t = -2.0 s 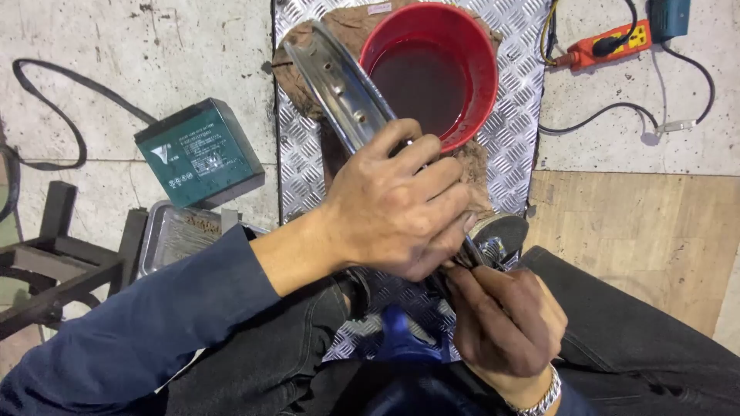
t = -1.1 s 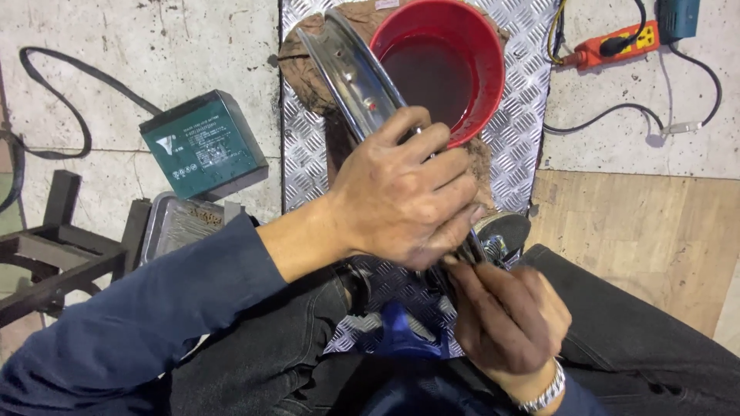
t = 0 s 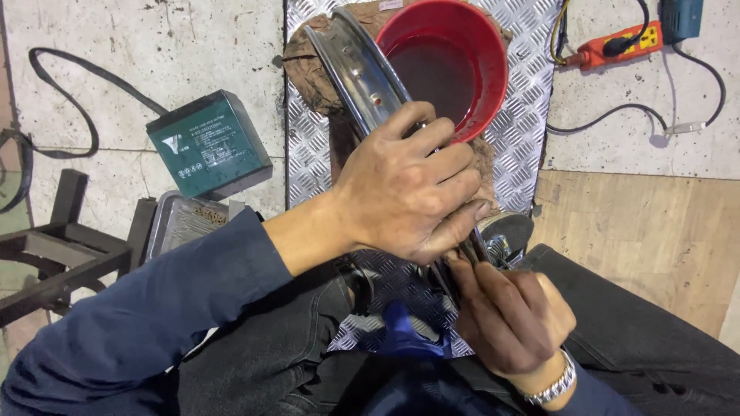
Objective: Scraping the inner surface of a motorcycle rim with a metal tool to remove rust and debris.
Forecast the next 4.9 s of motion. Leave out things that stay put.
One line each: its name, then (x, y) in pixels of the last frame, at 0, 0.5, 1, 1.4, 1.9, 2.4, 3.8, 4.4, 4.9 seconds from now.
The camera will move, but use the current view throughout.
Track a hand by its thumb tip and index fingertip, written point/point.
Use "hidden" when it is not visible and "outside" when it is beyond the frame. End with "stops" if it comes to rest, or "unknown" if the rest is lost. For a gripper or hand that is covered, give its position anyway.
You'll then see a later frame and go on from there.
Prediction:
chrome motorcycle rim: (379, 106) (383, 102) (374, 94) (381, 101) (385, 89) (476, 189) (454, 225) (451, 228) (461, 222)
folded dark sandpaper: hidden hidden (464, 259) (468, 271) (473, 285) (467, 177) stops
thin metal spoke with hooked end: hidden hidden hidden hidden hidden hidden (520, 329) (499, 324) (515, 324)
left hand: (490, 208)/(457, 185) (496, 211)/(459, 186) (481, 199)/(448, 186) (493, 207)/(468, 177) (482, 197)/(445, 186) (489, 183)/(444, 172) (476, 172)/(456, 167) (475, 176)/(455, 170) (477, 173)/(451, 172)
right hand: (469, 281)/(454, 264) (464, 270)/(449, 252) (469, 298)/(457, 270) (470, 273)/(450, 248) (505, 297)/(473, 286) (470, 174)/(495, 150) (465, 282)/(484, 293) (459, 294)/(453, 289) (458, 272)/(469, 283)

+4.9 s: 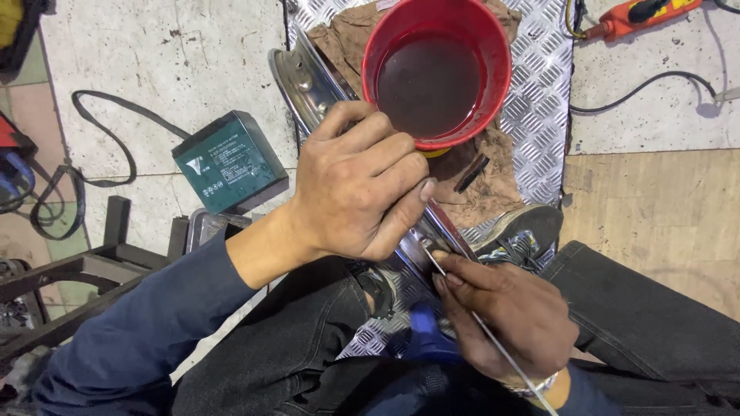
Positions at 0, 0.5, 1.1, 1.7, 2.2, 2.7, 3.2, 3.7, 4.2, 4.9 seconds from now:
thin metal spoke with hooked end: (491, 335) (492, 333) (508, 333) (500, 335) (507, 334) (503, 337) (508, 338) (508, 340) (508, 345) (510, 338)

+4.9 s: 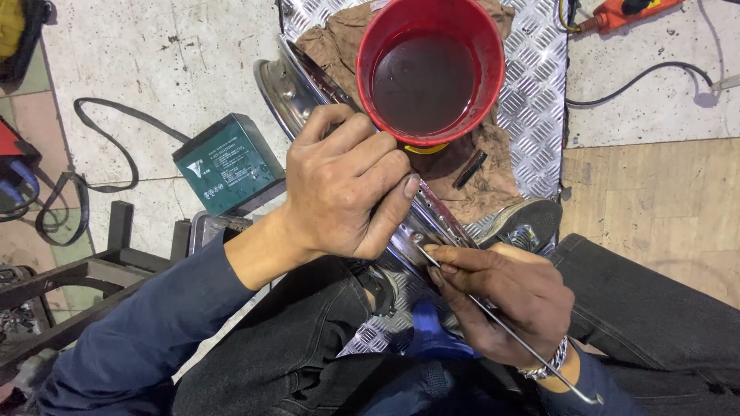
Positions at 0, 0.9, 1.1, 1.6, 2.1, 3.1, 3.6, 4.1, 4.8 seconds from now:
left hand: (412, 174)/(391, 180) (416, 174)/(395, 180) (417, 174)/(395, 180) (418, 173)/(396, 178) (419, 173)/(396, 179) (420, 179)/(396, 184) stops

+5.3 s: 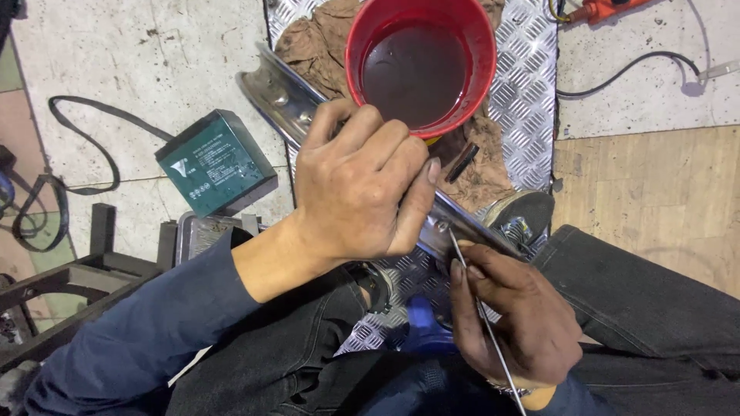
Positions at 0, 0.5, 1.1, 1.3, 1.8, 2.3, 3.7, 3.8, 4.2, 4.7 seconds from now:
thin metal spoke with hooked end: (487, 324) (500, 316) (501, 315) (500, 315) (505, 320) (498, 323) (500, 328) stops
right hand: (456, 256)/(469, 279) (461, 247)/(473, 268) (459, 241)/(468, 265) (461, 245)/(469, 265) (460, 244)/(465, 263) (460, 252)/(469, 276) (461, 256)/(472, 277) (460, 255)/(471, 274) (458, 252)/(470, 272) (455, 260)/(467, 271)

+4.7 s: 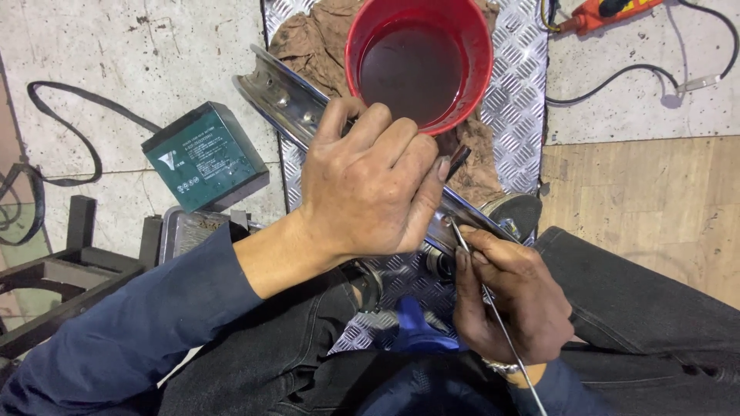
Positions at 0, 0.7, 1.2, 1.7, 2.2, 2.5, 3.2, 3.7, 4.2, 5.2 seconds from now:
chrome motorcycle rim: (444, 210) (396, 213) (398, 226) (402, 227) (392, 209) (395, 207) (389, 207) (394, 196) (403, 198) (317, 118)
folded dark sandpaper: (458, 161) (458, 161) (426, 117) (400, 82) (444, 122) (430, 224) (467, 225) (439, 224) (422, 216) (438, 235)
left hand: (441, 158)/(419, 160) (400, 172)/(367, 177) (417, 174)/(399, 171) (423, 181)/(404, 171) (408, 152)/(406, 136) (405, 144)/(416, 115) (400, 143)/(407, 119) (403, 141)/(406, 119) (420, 141)/(402, 140) (438, 185)/(414, 163)
right hand: (460, 252)/(472, 263) (456, 165)/(466, 133) (463, 163)/(466, 166) (408, 84)/(413, 89) (462, 141)/(466, 123) (461, 270)/(420, 237) (485, 262)/(480, 245) (444, 248)/(433, 225) (440, 235)/(423, 213) (436, 244)/(436, 241)

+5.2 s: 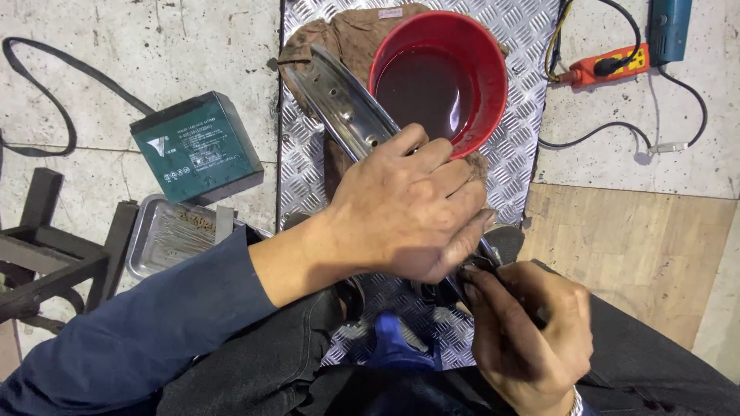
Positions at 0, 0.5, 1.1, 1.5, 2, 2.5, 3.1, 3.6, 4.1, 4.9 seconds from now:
chrome motorcycle rim: (372, 139) (378, 148) (386, 170) (389, 171) (384, 170) (390, 174) (389, 174) stops
folded dark sandpaper: (476, 268) (480, 274) (489, 286) (487, 288) (487, 294) (488, 288) (489, 291) (494, 297) (485, 286) (496, 298)
left hand: (491, 223)/(459, 196) (493, 226)/(465, 205) (508, 241)/(475, 225) (510, 242)/(472, 223) (503, 243)/(475, 217) (510, 248)/(483, 220) (511, 253)/(477, 227) (509, 251)/(471, 230) (505, 250)/(470, 225) (503, 245)/(476, 227)
right hand: (473, 277)/(477, 275) (485, 286)/(481, 280) (496, 294)/(488, 292) (494, 291)/(490, 290) (492, 303)/(492, 300) (490, 289)/(489, 288) (492, 294)/(490, 294) (500, 305)/(494, 301) (491, 285)/(484, 286) (501, 311)/(501, 303)

